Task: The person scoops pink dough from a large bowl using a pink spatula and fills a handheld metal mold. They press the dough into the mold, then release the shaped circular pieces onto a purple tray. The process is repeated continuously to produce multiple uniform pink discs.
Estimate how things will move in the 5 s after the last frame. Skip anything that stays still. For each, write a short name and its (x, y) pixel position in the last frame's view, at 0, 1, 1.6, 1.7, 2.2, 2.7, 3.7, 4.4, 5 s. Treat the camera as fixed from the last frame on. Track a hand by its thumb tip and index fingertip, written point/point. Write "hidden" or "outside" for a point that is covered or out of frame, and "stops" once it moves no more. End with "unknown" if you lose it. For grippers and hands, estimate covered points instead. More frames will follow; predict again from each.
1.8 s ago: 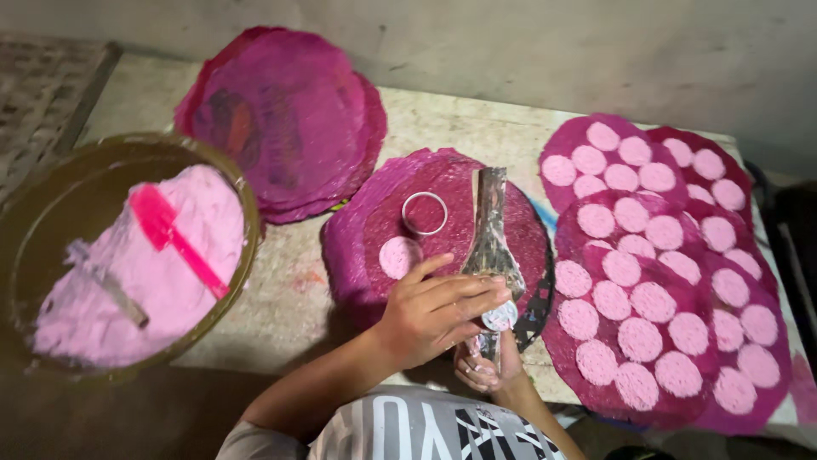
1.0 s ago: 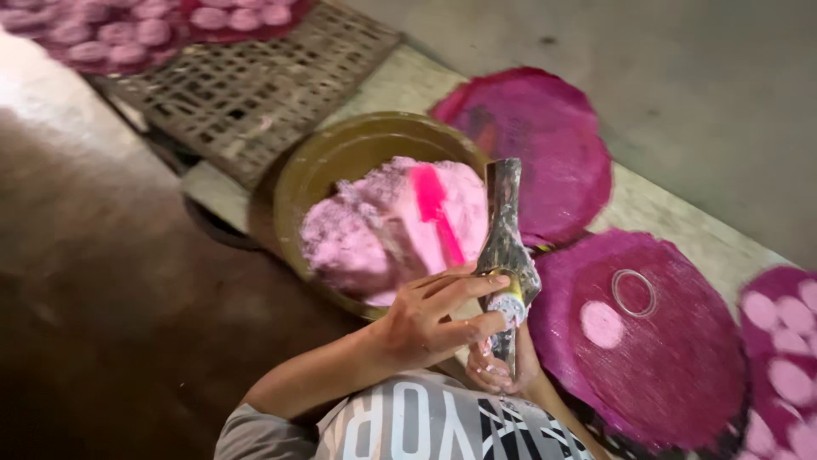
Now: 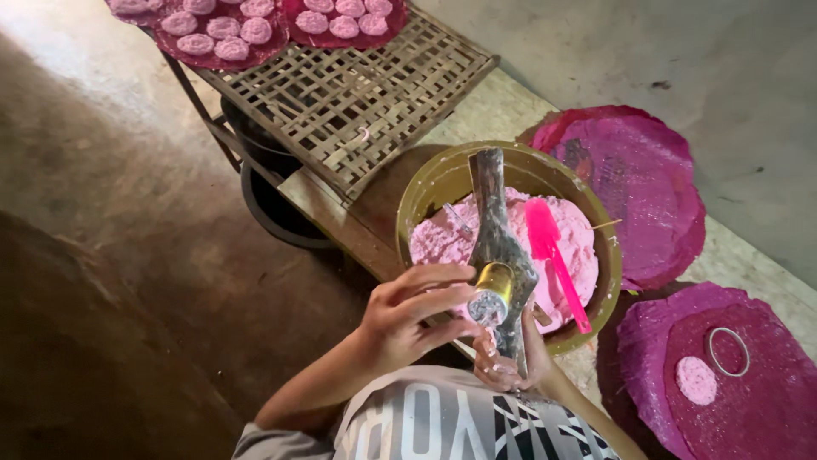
metal dough mold with brass nozzle: (499, 271) (457, 317) (436, 376) (410, 308) (450, 289) (441, 283) (416, 288) (423, 295) (430, 279)
wooden-handled white plunger: hidden (474, 312) (532, 401) (553, 395) (541, 266) (521, 261) (462, 222) (470, 230) (476, 214)
thin wooden skewer: (606, 224) (606, 224) (606, 224) (606, 224) hidden hidden (630, 292) hidden hidden
left hand: (468, 327)/(467, 295) (473, 340)/(500, 279) (454, 350)/(466, 343) (420, 305)/(436, 299) (453, 315)/(464, 308) (447, 317)/(459, 298) (424, 248)/(414, 214) (426, 251)/(422, 221) (432, 240)/(433, 207)
right hand: (531, 298)/(492, 356) (527, 357)/(538, 324) (592, 413)/(579, 402) (608, 404)/(596, 385) (589, 264)/(591, 228) (589, 325)/(575, 316) (673, 305)/(673, 301) (480, 325)/(463, 299) (467, 296)/(474, 271)

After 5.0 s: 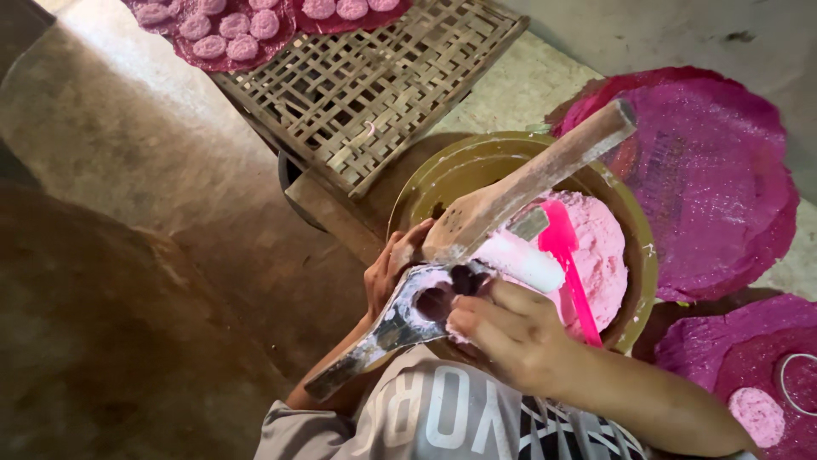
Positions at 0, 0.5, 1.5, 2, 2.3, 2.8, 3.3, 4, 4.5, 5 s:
metal dough mold with brass nozzle: (424, 303) (421, 300) (418, 305) (416, 308) (399, 304) (411, 298) (416, 299) (419, 297) (372, 241) (370, 213)
wooden-handled white plunger: (479, 227) (483, 224) (473, 230) (464, 232) (435, 228) (456, 216) (468, 217) (480, 219) (401, 151) (383, 147)
thin wooden skewer: hidden hidden (507, 322) (498, 315) (512, 323) (500, 306) hidden hidden (514, 275) (500, 309)
left hand: (430, 256)/(426, 223) (443, 259)/(441, 234) (436, 252)/(416, 217) (415, 248)/(403, 220) (409, 248)/(397, 221) (414, 249)/(403, 218) (419, 249)/(412, 213) (423, 248)/(419, 213) (406, 239)/(404, 192) (378, 228)/(417, 174)
right hand: (458, 329)/(457, 308) (432, 348)/(437, 309) (526, 360)/(534, 345) (523, 357)/(526, 345) (572, 390)/(587, 379) (521, 345)/(522, 338) (453, 323)/(453, 304) (451, 327)/(442, 310) (552, 295)/(566, 283) (559, 329)/(593, 328)

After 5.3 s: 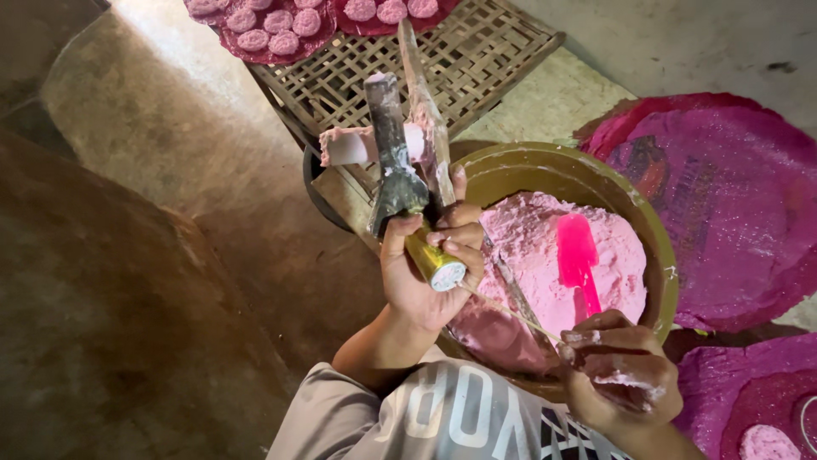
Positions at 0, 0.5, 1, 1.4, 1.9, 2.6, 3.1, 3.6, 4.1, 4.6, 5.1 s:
metal dough mold with brass nozzle: (403, 204) (406, 206) (427, 208) (429, 208) (428, 214) (441, 217) (427, 211) (446, 222) (402, 236) (434, 300) (417, 316)
wooden-handled white plunger: (424, 141) (431, 142) (457, 155) (458, 155) (457, 157) (472, 159) (456, 155) (479, 162) (437, 164) (501, 234) (475, 247)
thin wooden skewer: (513, 314) (514, 323) (499, 310) (501, 310) (497, 312) (507, 320) (518, 330) (501, 326) hidden hidden hidden
left hand: (413, 221)/(454, 177) (418, 224)/(460, 182) (437, 226)/(478, 192) (440, 228)/(481, 192) (439, 233)/(483, 197) (451, 238)/(496, 205) (440, 233)/(484, 196) (459, 241)/(505, 208) (449, 243)/(441, 196) (441, 251)/(447, 216) (428, 270)/(424, 231)
right hand: (565, 353)/(606, 359) (554, 383)/(588, 376) (549, 336)/(541, 329) (558, 340)/(552, 334) (533, 348)/(532, 342) (550, 357)/(556, 355) (533, 380)/(551, 374) (525, 374)/(530, 362) (635, 251)/(635, 229) (532, 336)/(552, 329) (597, 297)/(618, 284)

